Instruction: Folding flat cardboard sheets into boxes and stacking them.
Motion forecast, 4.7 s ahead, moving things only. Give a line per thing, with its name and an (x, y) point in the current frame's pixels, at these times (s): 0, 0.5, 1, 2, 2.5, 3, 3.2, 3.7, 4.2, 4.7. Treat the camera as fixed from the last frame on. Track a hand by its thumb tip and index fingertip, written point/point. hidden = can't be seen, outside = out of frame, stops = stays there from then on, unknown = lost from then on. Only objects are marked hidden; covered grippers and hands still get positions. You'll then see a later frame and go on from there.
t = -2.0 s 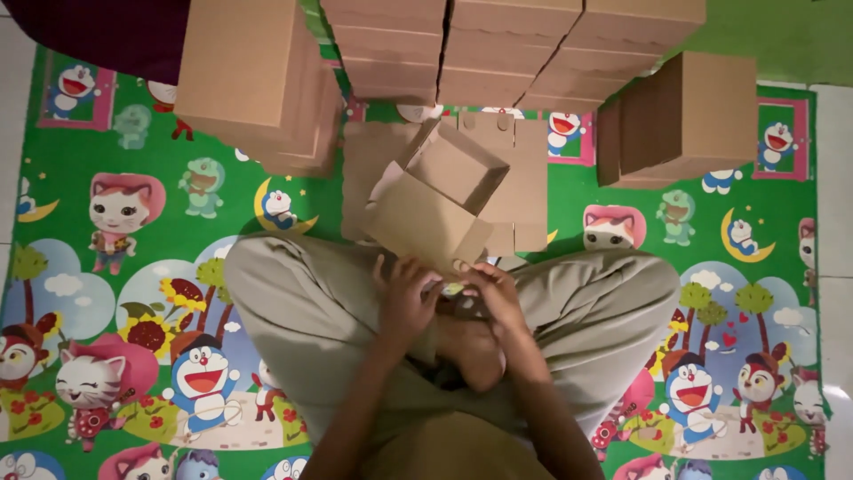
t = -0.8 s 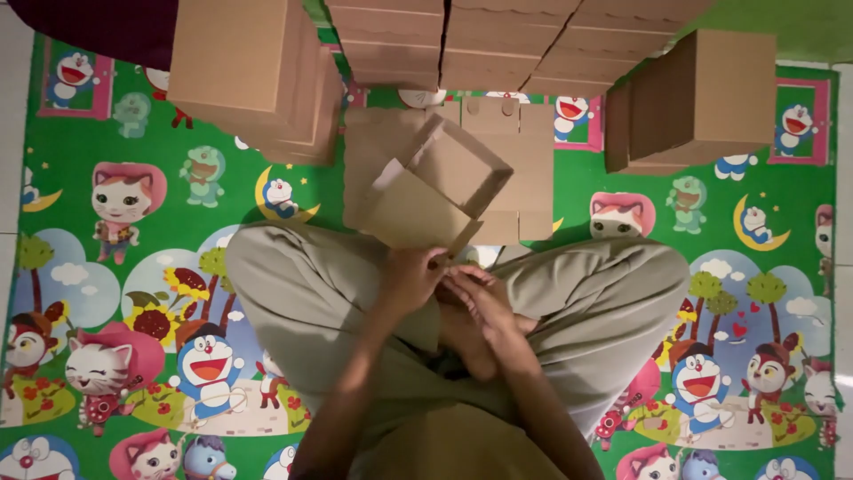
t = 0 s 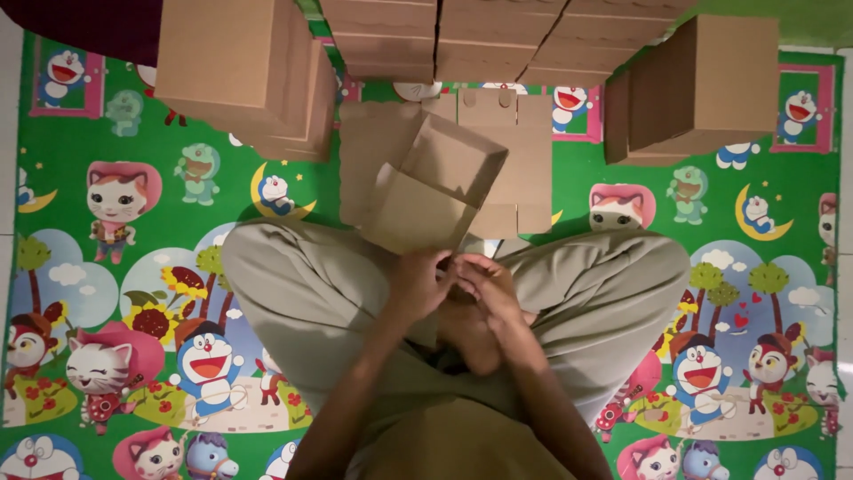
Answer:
small brown cardboard box: (435, 187) (426, 184) (431, 154) (456, 182) (457, 180) (465, 191) (464, 193) (464, 192) (465, 196) (469, 199)
left hand: (458, 261)/(452, 263) (426, 258)/(427, 254) (387, 170)/(361, 117) (412, 206)/(412, 185) (448, 215)/(400, 184) (433, 129)/(411, 115) (431, 131)/(417, 117) (431, 129)/(409, 114) (429, 150)/(415, 133) (425, 189)/(421, 147)
right hand: (456, 266)/(456, 259) (481, 245)/(480, 227) (452, 229)/(461, 227) (493, 221)/(505, 186) (492, 201)/(507, 182) (487, 116)/(507, 106) (487, 119)/(502, 110) (508, 131)/(521, 107) (512, 152)/(520, 132) (523, 196)/(526, 150)

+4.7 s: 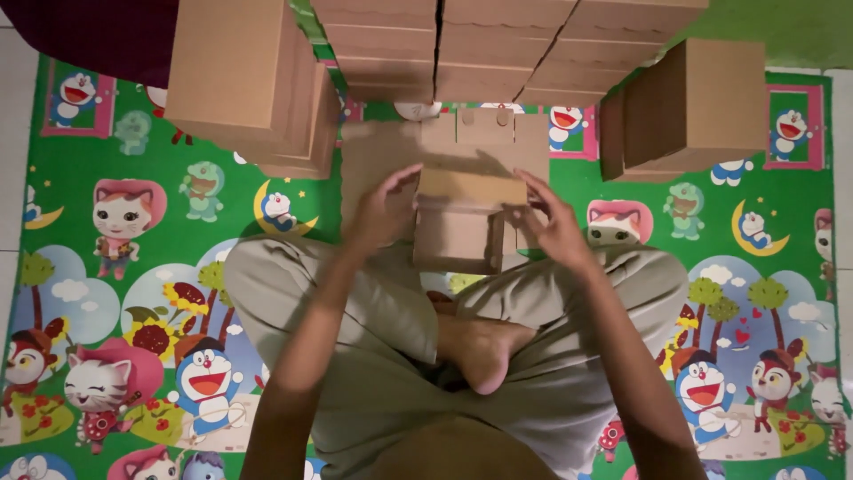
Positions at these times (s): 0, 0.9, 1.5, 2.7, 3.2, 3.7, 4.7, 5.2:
small brown cardboard box: (464, 217) (454, 248) (456, 237) stops
left hand: (421, 207)/(417, 166) (423, 259)/(407, 242) (433, 254)/(408, 240) (485, 272)/(499, 223) (488, 270)/(500, 227) (490, 268)/(497, 227) (442, 245)/(422, 219) (429, 249)/(415, 230)
right hand: (517, 214)/(518, 169) (488, 270)/(500, 244) (497, 256)/(507, 246) (528, 254)/(491, 246) (511, 262)/(504, 252) (516, 258)/(504, 251) (481, 258)/(498, 236) (486, 252)/(491, 244)

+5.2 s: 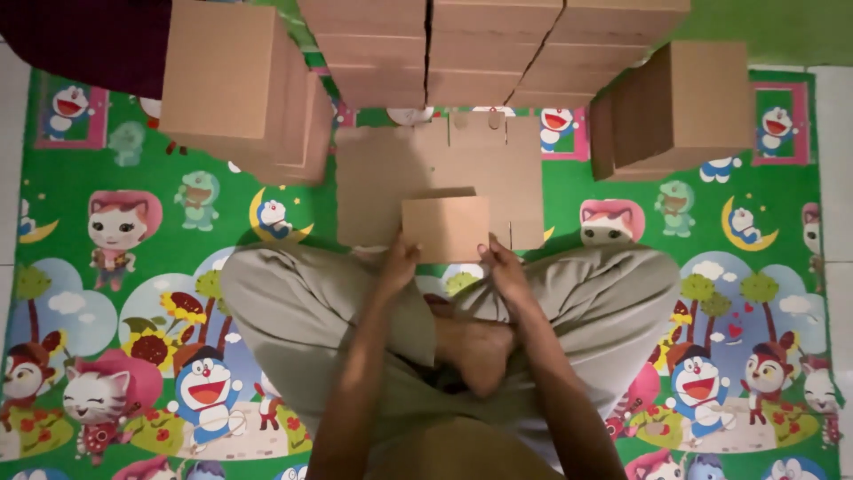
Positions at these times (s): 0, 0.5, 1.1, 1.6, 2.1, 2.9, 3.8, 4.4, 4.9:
small brown cardboard box: (446, 229) (471, 260) (726, 122) (742, 75) (733, 74) stops
left hand: (424, 246)/(409, 227) (444, 263)/(430, 245) (415, 273)/(421, 254) (394, 286)/(405, 270) (411, 231)/(395, 215) (425, 222)/(379, 179) (418, 248)/(392, 181) (409, 247)/(382, 177) (418, 246)/(382, 176)
right hand: (479, 245)/(484, 238) (512, 280)/(527, 241) (751, 218)/(764, 178) (763, 123)/(771, 132) (675, 189)/(712, 178) (490, 227)/(499, 206) (486, 168)/(481, 141) (479, 220)/(487, 221) (480, 210)/(502, 193)

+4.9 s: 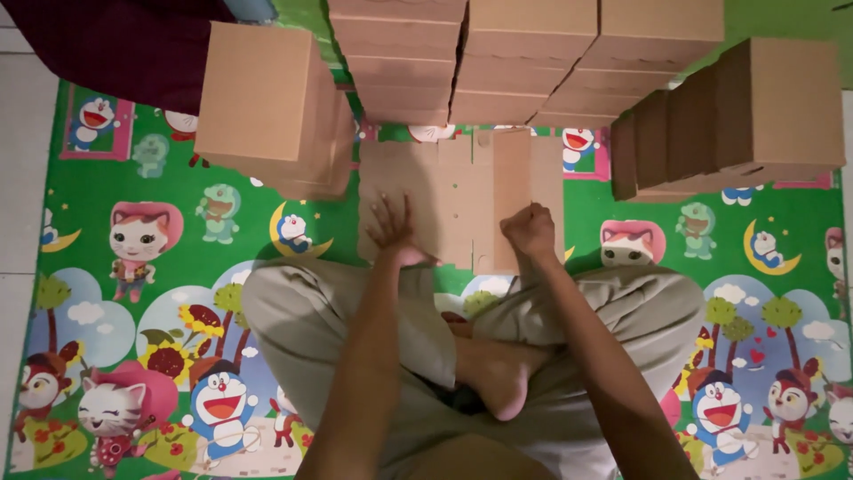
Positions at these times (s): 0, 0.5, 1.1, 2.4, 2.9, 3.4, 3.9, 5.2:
flat die-cut cardboard sheet: (453, 201) (453, 201) (452, 202) (432, 198) (426, 197) (423, 198) stops
left hand: (438, 264)/(404, 192) (439, 263)/(404, 193) (448, 236)/(407, 195) (416, 211)/(402, 197) (427, 228)/(408, 199) (426, 227)/(408, 199) (428, 227)/(408, 197) (391, 245)/(384, 252)
right hand: (502, 229)/(524, 212) (517, 213)/(525, 213) (511, 210)/(522, 190) (414, 201)/(434, 168) (431, 207)/(428, 160) (436, 186)/(423, 148) (448, 212)/(438, 190) (444, 286)/(436, 264)

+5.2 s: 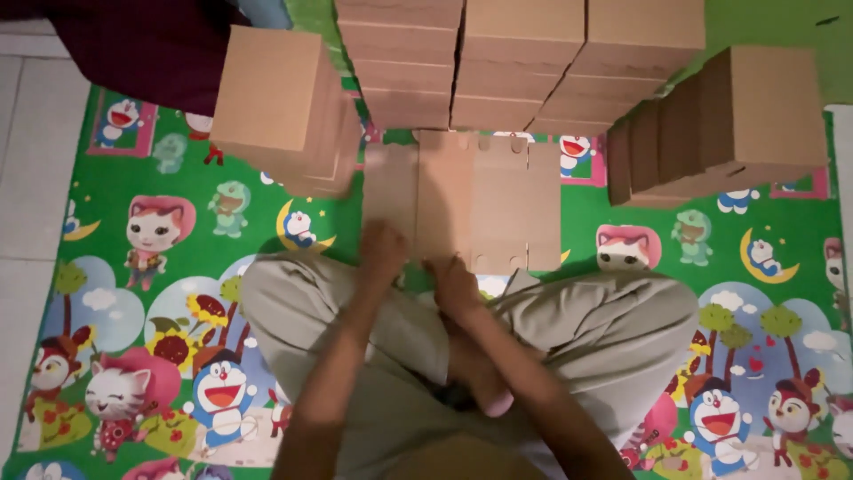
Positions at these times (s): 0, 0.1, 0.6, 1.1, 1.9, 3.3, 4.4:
flat die-cut cardboard sheet: (426, 200) (424, 203) (424, 189) (463, 202) (461, 212) (465, 202) (467, 208)
left hand: (395, 242)/(388, 248) (385, 231)/(364, 224) (398, 231)/(390, 217) (405, 210)/(407, 180) (405, 245)/(410, 232) (506, 233)/(499, 207) (496, 190)/(487, 163)
right hand: (444, 284)/(437, 263) (438, 262)/(434, 246) (449, 232)/(441, 192) (515, 226)/(523, 205) (514, 251)/(518, 203) (508, 226)/(521, 184) (519, 215)/(509, 192)

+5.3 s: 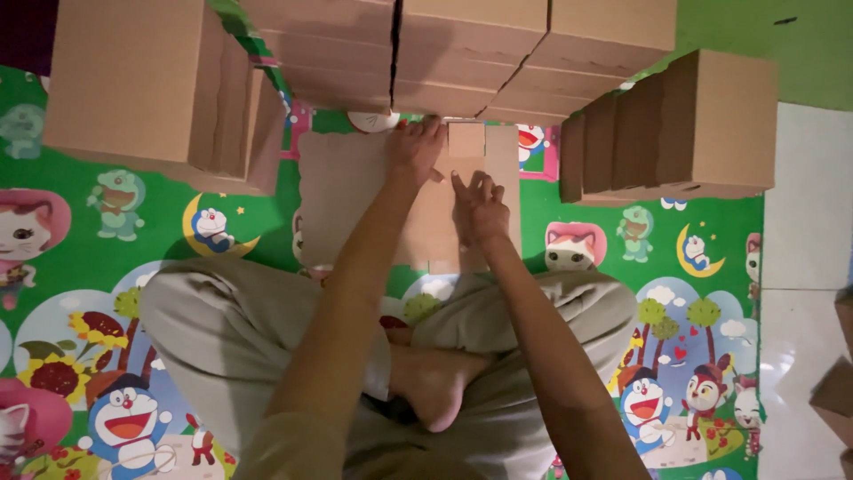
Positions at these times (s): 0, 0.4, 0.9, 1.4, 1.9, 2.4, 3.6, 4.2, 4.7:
left hand: (435, 181)/(437, 133) (437, 134)/(437, 129) (347, 207)/(342, 187) outside/(218, 473) (422, 241)/(419, 216) (420, 243)/(402, 194) (398, 231)/(399, 160) (386, 225)/(367, 175) (423, 284)/(430, 238)
right hand: (464, 221)/(457, 176) (467, 233)/(457, 179) (461, 214)/(453, 179) (463, 212)/(455, 181) (464, 254)/(449, 218) (440, 223)/(442, 211) (433, 177)/(463, 157) (422, 226)/(432, 220) (474, 251)/(489, 239)

